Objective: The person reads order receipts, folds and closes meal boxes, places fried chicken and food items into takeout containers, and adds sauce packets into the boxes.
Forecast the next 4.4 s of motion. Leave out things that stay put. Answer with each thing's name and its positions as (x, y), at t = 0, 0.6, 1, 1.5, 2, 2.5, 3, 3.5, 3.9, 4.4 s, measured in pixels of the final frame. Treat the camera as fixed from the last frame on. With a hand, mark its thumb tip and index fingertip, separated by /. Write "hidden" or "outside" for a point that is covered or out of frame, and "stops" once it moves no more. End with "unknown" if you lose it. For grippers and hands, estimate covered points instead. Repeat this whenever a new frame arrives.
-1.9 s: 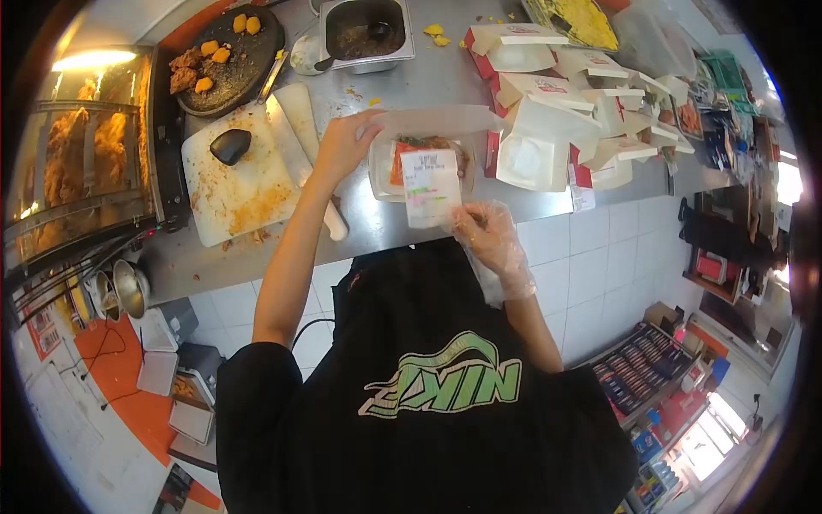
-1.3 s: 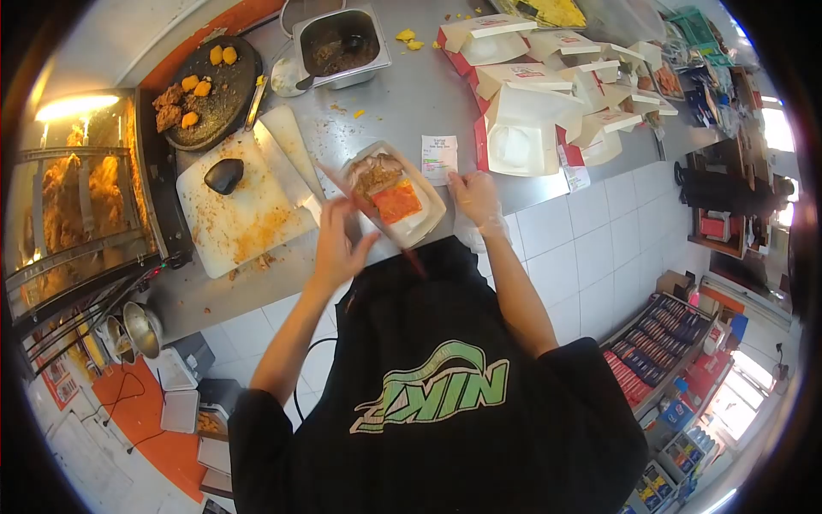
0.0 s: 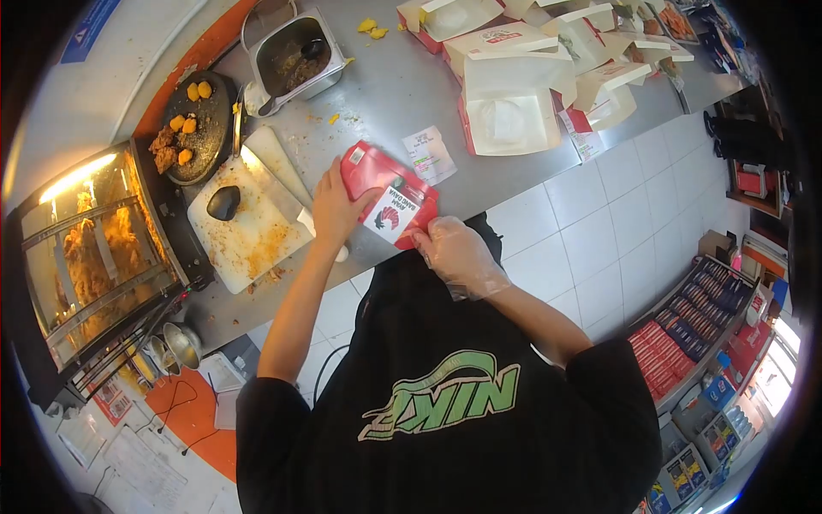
red meal box: (389, 195) (385, 212) (376, 209) (376, 196) (378, 195) (382, 194) (421, 197) (671, 175) (725, 118) (713, 70)
white order receipt: (429, 155) (429, 155) (429, 155) (429, 155) (429, 155) (408, 127) (533, 185) (710, 165) (718, 86) (718, 81)
left hand: (379, 193)/(337, 159) (365, 240)/(331, 218) (356, 232)/(316, 215) (350, 213)/(327, 193) (350, 182)/(347, 167) (340, 174)/(341, 166) (408, 244)/(381, 181) (665, 211)/(668, 142) (725, 139)/(721, 96) (716, 89)/(712, 58)
right hand: (418, 235)/(435, 239) (428, 219)/(438, 192) (417, 206)/(427, 181) (413, 199)/(426, 174) (398, 175)/(395, 158) (405, 158)/(404, 138) (531, 189)/(536, 159) (708, 171)/(709, 164) (719, 88)/(721, 89) (729, 84)/(730, 86)

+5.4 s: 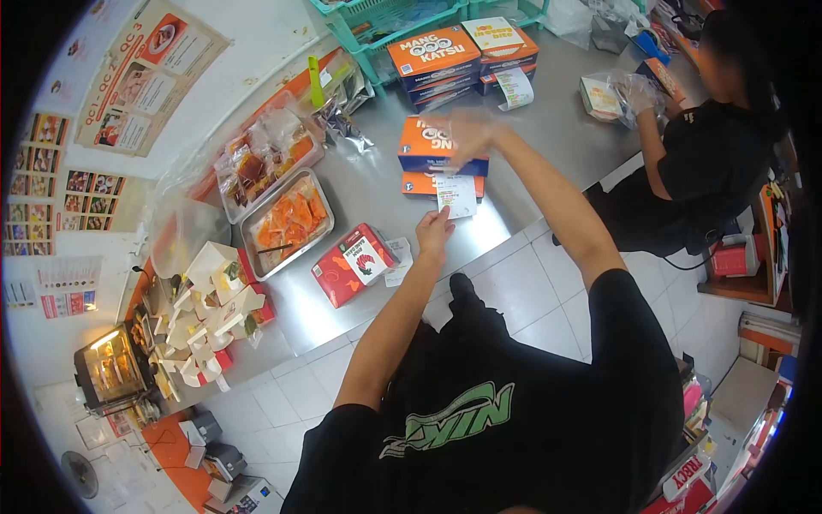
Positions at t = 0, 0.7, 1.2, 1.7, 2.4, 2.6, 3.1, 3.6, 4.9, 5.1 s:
red meal box: (353, 265) (358, 259) (345, 279) (529, 222) (547, 131) (547, 131) (547, 131) hidden hidden hidden
white order receipt: (398, 261) (398, 261) (397, 258) (553, 180) (565, 167) (566, 172) (566, 172) hidden hidden hidden
left hand: (445, 208)/(445, 211) (372, 290)/(341, 237) (351, 306)/(323, 264) (530, 258)/(526, 192) (536, 248)/(523, 213) (458, 307)/(451, 304) (324, 427)/(332, 414) (235, 437)/(238, 434) (151, 416)/(152, 414) (144, 417)/(144, 414)
right hand: (458, 172)/(429, 121) (419, 245)/(426, 225) (415, 252)/(419, 244) (571, 187)/(575, 186) (556, 178)/(570, 177) (410, 252)/(421, 210) (247, 454)/(248, 474) (193, 444)/(189, 431) (123, 411)/(118, 404) (122, 413)/(120, 406)

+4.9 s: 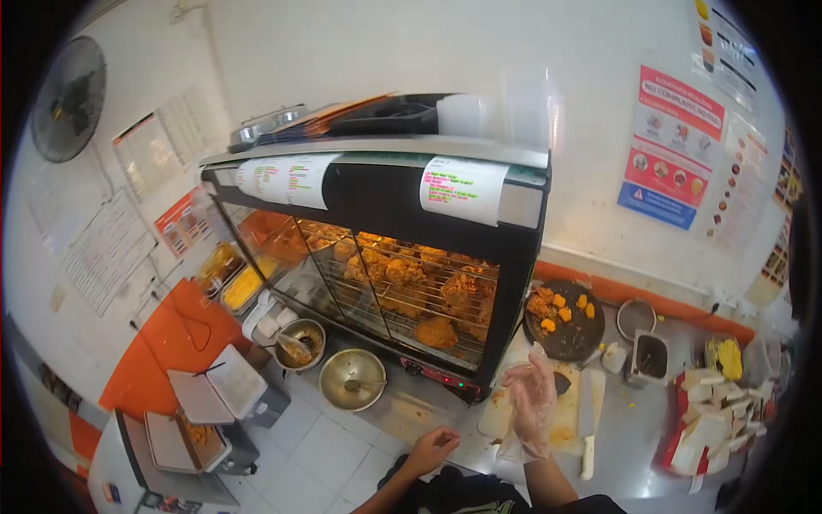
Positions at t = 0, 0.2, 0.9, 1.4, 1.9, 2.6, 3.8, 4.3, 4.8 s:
highlighted order ticket: (306, 181) (306, 181) (313, 181) (318, 180) (346, 183) (376, 186) stops
left hand: (457, 441)/(458, 436) (454, 428)/(457, 421) (324, 170)/(326, 154) (305, 179)/(302, 159) (334, 187)/(325, 157) (347, 188)/(341, 156) (406, 404)/(415, 412) (388, 409)/(399, 412) (402, 432)/(418, 431)
right hand: (517, 382)/(534, 351) (516, 384)/(534, 363) (470, 396)/(493, 376) (484, 386)/(509, 372) (435, 377)/(457, 367) (463, 400)/(480, 387) (385, 372)/(358, 335) (384, 373)/(373, 338) (399, 396)/(382, 357)

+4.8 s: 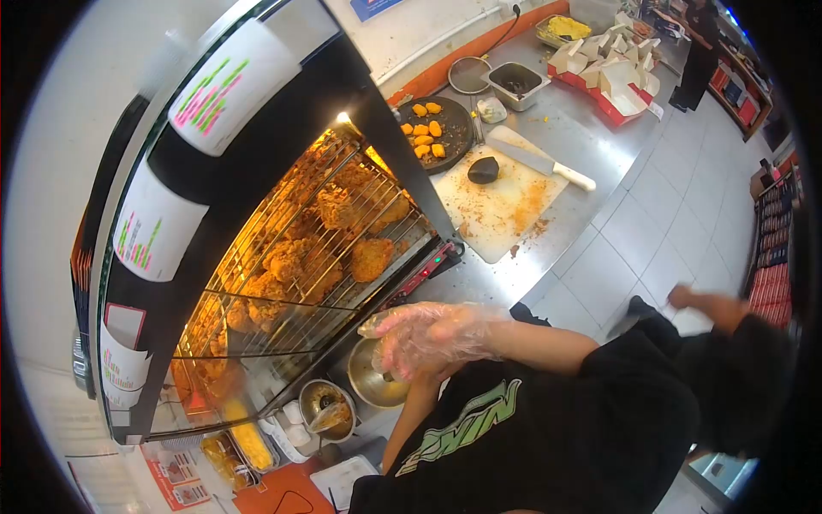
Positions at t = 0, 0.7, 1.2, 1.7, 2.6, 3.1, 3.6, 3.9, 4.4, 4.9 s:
handful of chicken nuggets: (428, 130) (435, 120) (437, 107) (421, 131) (423, 374) (350, 400) (308, 457) (262, 467) (291, 494) (636, 358)
white, green and orange snack box: hidden hidden hidden hidden hidden hidden (196, 369) (199, 414) (325, 490) (551, 375)
left hand: (465, 341)/(469, 325) (497, 322)/(493, 317) (485, 324)/(480, 321) (494, 318)/(489, 316) (277, 461)/(278, 456) (206, 423)/(204, 421) (213, 377)/(213, 375) (211, 426)/(204, 423) (314, 497)/(310, 463) (554, 360)/(563, 327)
right hand: (442, 326)/(378, 328) (435, 124)/(437, 115) (435, 101)/(433, 104) (421, 143)/(414, 140) (443, 343)/(430, 337) (345, 384)/(351, 380) (314, 446)/(324, 421) (286, 466)/(290, 443) (317, 480)/(307, 469) (585, 369)/(581, 358)

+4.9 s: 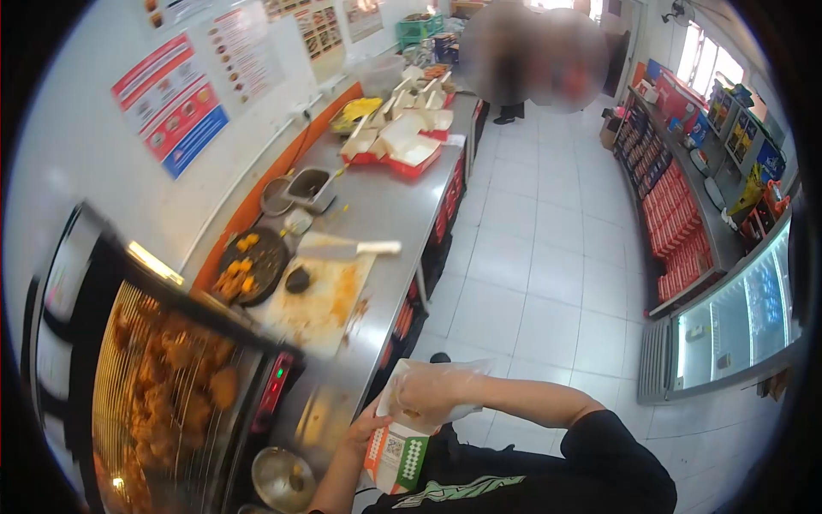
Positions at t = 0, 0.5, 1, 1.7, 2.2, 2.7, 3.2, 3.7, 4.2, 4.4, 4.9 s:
handful of chicken nuggets: (414, 391) (490, 144) (475, 88) (461, 67) (460, 68) (459, 66) (471, 57) hidden hidden hidden hidden
white, green and orange snack box: (405, 434) (493, 163) (481, 97) (464, 75) (467, 76) (467, 75) (477, 65) (473, 73) (474, 73) (475, 76) (455, 33)
left hand: (392, 421)/(399, 388) (488, 149)/(480, 144) (476, 90)/(469, 92) (462, 72)/(454, 72) (470, 67)/(465, 70) (470, 69)/(462, 69) (484, 62)/(482, 62) (464, 65)/(467, 68) (465, 67)/(467, 69) (466, 68)/(467, 72) (448, 29)/(447, 32)
right hand: (418, 417)/(412, 409) (557, 143)/(557, 143) (528, 68)/(527, 72) (435, 26)/(432, 26) (414, 38)/(414, 40) (466, 61)/(462, 61) (486, 59)/(482, 57) (473, 65)/(472, 71) (475, 63)/(474, 66) (475, 67)/(473, 70) (458, 26)/(453, 27)

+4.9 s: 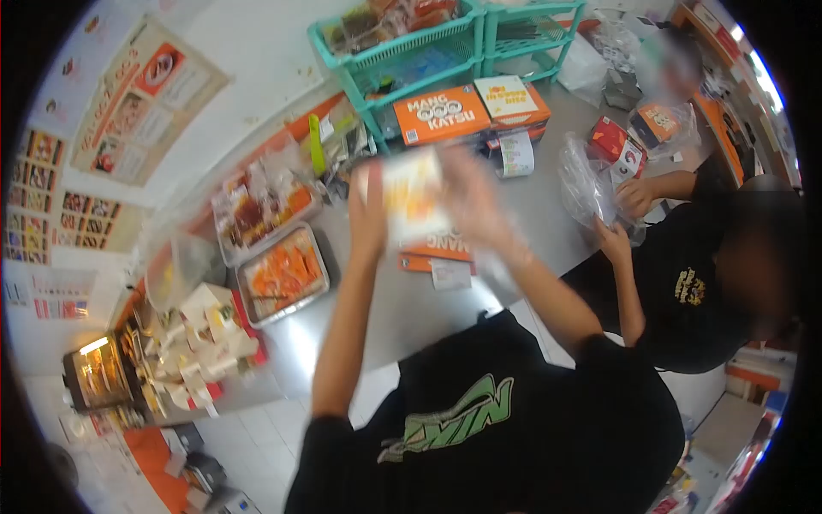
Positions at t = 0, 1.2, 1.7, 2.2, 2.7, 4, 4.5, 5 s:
stack of orange Mang Katsu boxes: (437, 252) (437, 252) (453, 240) (424, 318) hidden hidden hidden hidden
white order receipt: (451, 274) (451, 274) (468, 280) (448, 348) hidden hidden hidden hidden
white, green and orange snack box: (411, 197) (449, 106) (443, 105) (443, 105) hidden hidden hidden hidden
left hand: (376, 172)/(384, 171) (457, 82)/(449, 71) (420, 240)/(418, 237) (401, 380)/(385, 359) (261, 464)/(262, 461) (150, 434)/(150, 431) (143, 435)/(145, 432) (139, 435)/(141, 432)
right hand: (429, 187)/(438, 154) (493, 174)/(497, 158) (484, 236)/(482, 232) (364, 313)/(373, 260) (205, 454)/(199, 429) (123, 427)/(120, 422) (120, 435)/(117, 428) (121, 440)/(118, 433)

